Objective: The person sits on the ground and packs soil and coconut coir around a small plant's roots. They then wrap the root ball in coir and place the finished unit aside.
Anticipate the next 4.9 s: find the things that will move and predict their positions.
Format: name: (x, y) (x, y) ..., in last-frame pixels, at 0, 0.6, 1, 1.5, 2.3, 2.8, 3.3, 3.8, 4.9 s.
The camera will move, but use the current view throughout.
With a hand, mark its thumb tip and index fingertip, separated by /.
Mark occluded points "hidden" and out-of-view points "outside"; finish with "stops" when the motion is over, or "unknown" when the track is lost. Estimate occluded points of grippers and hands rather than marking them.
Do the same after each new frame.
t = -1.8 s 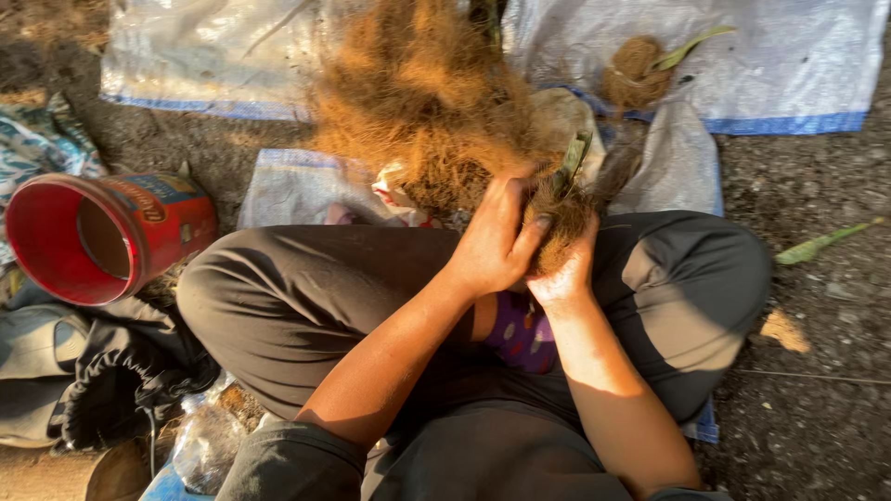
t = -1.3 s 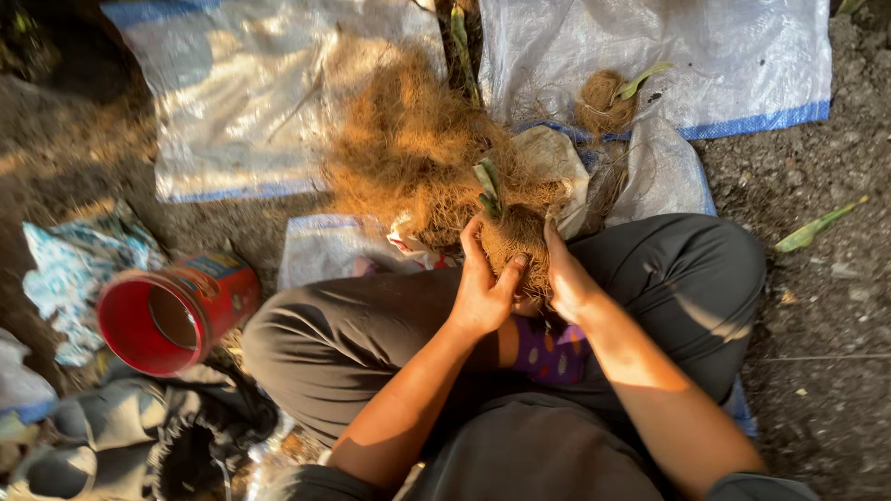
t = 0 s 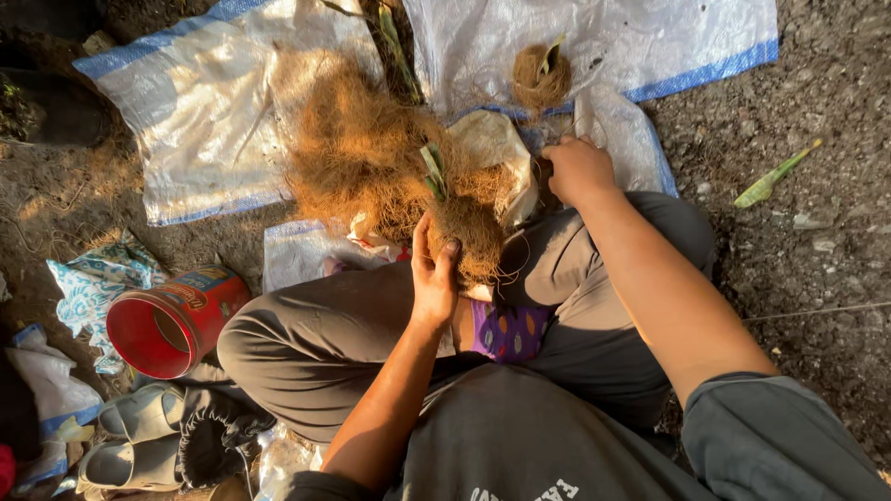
coir-wrapped plant ball: (466, 237) (485, 268) (513, 275) (482, 257) (488, 252) (461, 294) (476, 270) (484, 274) (474, 240)
thin twine strand: hidden (558, 193) (549, 202) (538, 213) (517, 311) (504, 370) (520, 342) (526, 332) hidden
left hand: (452, 252)/(436, 218) (471, 277)/(461, 237) (492, 293)/(492, 237) (461, 278)/(440, 225) (453, 259)/(461, 207) (431, 304)/(431, 239) (454, 281)/(430, 229) (457, 278)/(445, 237) (484, 269)/(441, 212)
right hand: (559, 182)/(546, 159) (572, 175)/(576, 165) (544, 243)/(535, 226) (560, 190)/(563, 183) (515, 198)/(510, 193) (635, 112)/(642, 112) (492, 244)/(475, 196) (526, 201)/(525, 188) (546, 126)/(543, 118)

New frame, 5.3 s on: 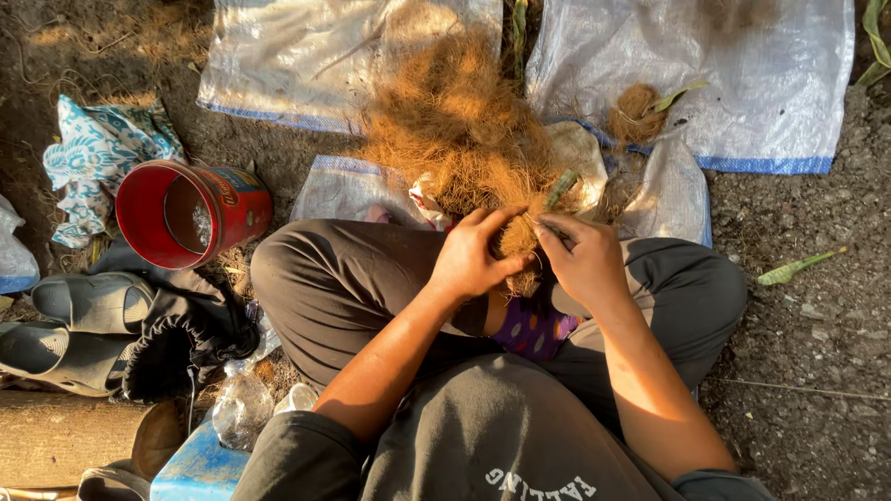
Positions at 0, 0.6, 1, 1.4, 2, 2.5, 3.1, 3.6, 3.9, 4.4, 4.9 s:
coir-wrapped plant ball: (521, 242) (511, 243) (509, 237) (515, 240) (496, 227) (526, 266) (507, 273) (473, 246) (483, 237) (502, 262) (489, 284)
thin twine strand: hidden (523, 215) (521, 223) (517, 225) (511, 226) (532, 231) (561, 237) (502, 258) (483, 242) (501, 269) (501, 274)
left hand: (526, 265)/(516, 207) (499, 229)/(478, 188) (512, 247)/(490, 199) (523, 258)/(488, 209) (483, 218)/(468, 197) (499, 231)/(525, 220) (507, 264)/(477, 216) (457, 229)/(453, 214) (441, 215)/(457, 214) (454, 231)/(486, 225) (469, 258)/(486, 244)
right hand: (539, 232)/(540, 218) (539, 240)/(543, 214) (547, 239)/(545, 220) (538, 238)/(541, 221) (537, 252)/(535, 241) (572, 272)/(560, 267) (593, 251)/(591, 247) (524, 307)/(523, 307) (508, 314)/(506, 313) (536, 296)/(523, 286) (529, 231)/(524, 228)

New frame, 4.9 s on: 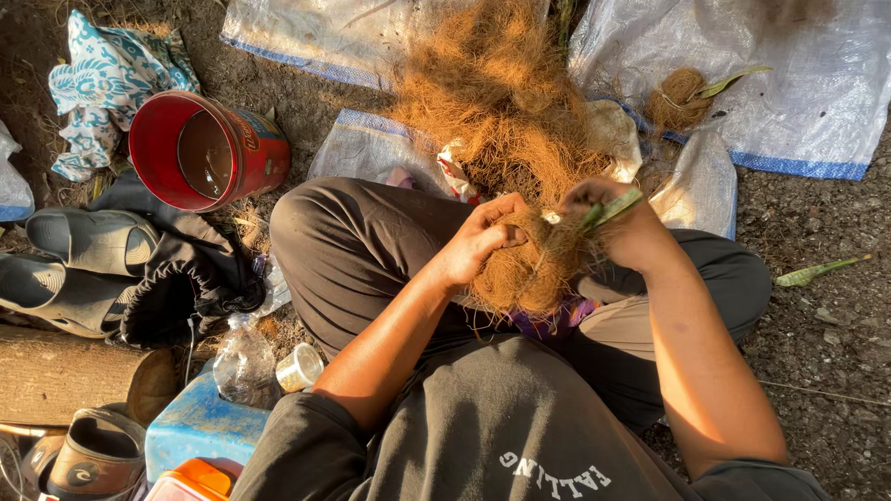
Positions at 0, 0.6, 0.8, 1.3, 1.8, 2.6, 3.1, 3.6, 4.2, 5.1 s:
coir-wrapped plant ball: (530, 262) (528, 246) (529, 249) (527, 226) (580, 251) (634, 206) (697, 134) (691, 137) (662, 144) (659, 156)
left hand: (514, 232)/(531, 220) (514, 229)/(520, 206) (519, 235)/(517, 209) (524, 228)/(506, 190) (553, 267)/(556, 213) (546, 229)/(527, 172) (532, 210)/(514, 163) (537, 211)/(524, 167) (538, 211)/(529, 170) (536, 213)/(528, 190)
right hand: (570, 212)/(565, 209) (586, 223)/(602, 200) (580, 236)/(594, 224) (566, 244)/(588, 217) (591, 282)/(636, 186) (620, 222)/(646, 189) (673, 159)/(728, 135) (668, 158)/(729, 142) (645, 189)/(654, 160) (668, 167)/(707, 134)

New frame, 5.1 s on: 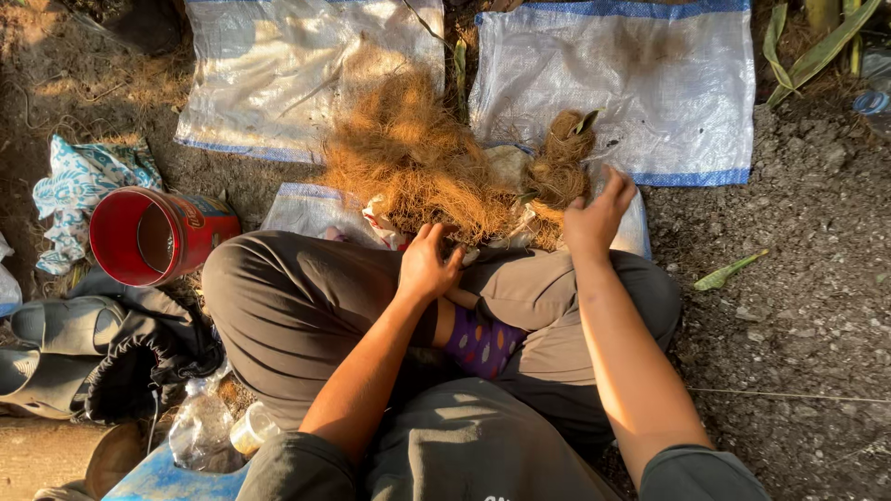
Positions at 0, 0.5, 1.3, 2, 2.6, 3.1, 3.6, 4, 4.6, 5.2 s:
pile of loose coconut coir: (408, 156) (408, 156) (395, 152) (390, 133) (395, 138) stops
cream sack of soil: (494, 202) (494, 202) (494, 202) (453, 210) (427, 214) (451, 214) (444, 223) (444, 220) stops
clump of dark soil: hidden hidden hidden hidden hidden hidden hidden (431, 230) (462, 231) (455, 226)
left hand: (462, 251)/(454, 231) (452, 249)/(444, 215) (427, 230)/(421, 207) (404, 176)/(394, 140) (378, 180)/(380, 167) (380, 193)/(385, 180) (385, 206)/(387, 190) (400, 210)/(397, 195) (445, 238)/(441, 225) (443, 234)/(433, 209)
right hand: (583, 200)/(606, 168) (520, 203)/(535, 177) (467, 184)/(472, 170) (453, 247)/(454, 231) (479, 183)/(485, 164) (417, 235)/(419, 195) (422, 250)/(416, 220) (432, 239)/(437, 223) (473, 239)/(485, 224) (474, 221)/(493, 210)

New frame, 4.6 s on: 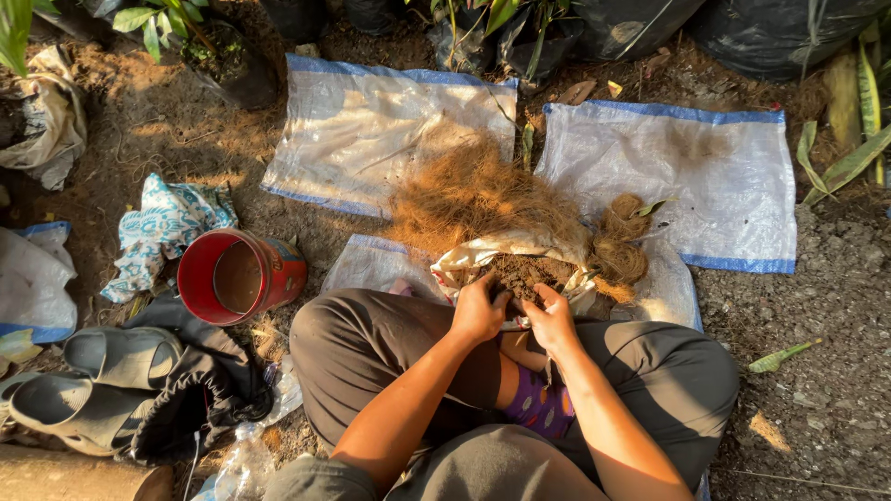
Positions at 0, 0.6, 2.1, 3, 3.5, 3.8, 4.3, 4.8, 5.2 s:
clump of dark soil: (515, 292) (507, 287) (500, 298) (493, 293) (492, 296) (499, 297) (499, 293) (500, 287) (496, 285)
left hand: (507, 295)/(501, 284) (500, 292)/(490, 269) (496, 284)/(490, 276) (490, 276)/(488, 270) (491, 286)/(488, 279) (496, 292)/(481, 271) (497, 289)/(482, 266) (503, 300)/(484, 267) (496, 297)/(482, 271)
right hand: (522, 302)/(531, 289) (527, 284)/(540, 277) (509, 290)/(510, 276) (503, 292)/(503, 281) (496, 309)/(500, 294) (505, 301)/(509, 290) (510, 287)/(507, 283) (517, 281)/(516, 277) (506, 289)/(507, 278)

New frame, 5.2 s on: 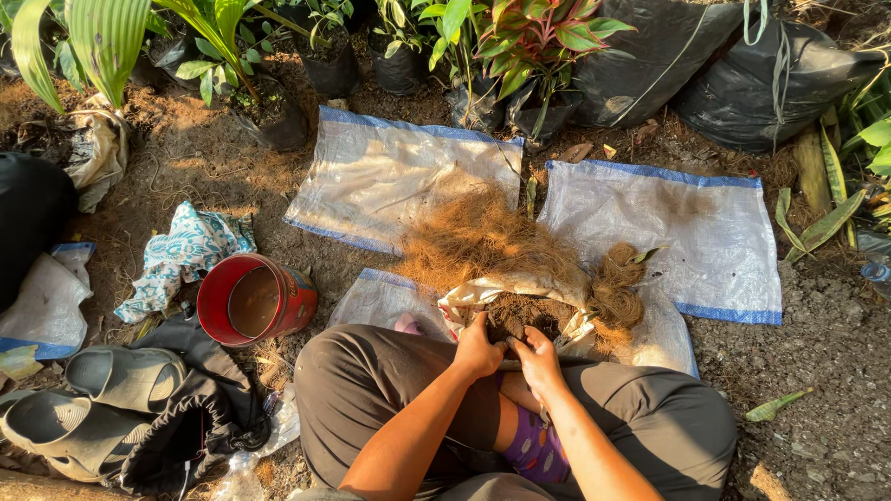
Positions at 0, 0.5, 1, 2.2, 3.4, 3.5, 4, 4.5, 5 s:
left hand: (505, 344)/(492, 318) (504, 328)/(495, 328) (506, 332)/(494, 329) (498, 332)/(496, 321) (514, 326)/(498, 295) (516, 325)/(506, 297) (513, 332)/(493, 293) (516, 325)/(500, 299) (515, 309)/(504, 303)
right hand: (514, 339)/(514, 329) (513, 337)/(524, 326) (510, 339)/(512, 328) (514, 342)/(522, 320) (529, 323)/(528, 317) (530, 325)/(528, 319) (528, 327)/(531, 330) (528, 322)/(529, 316) (521, 326)/(525, 315)

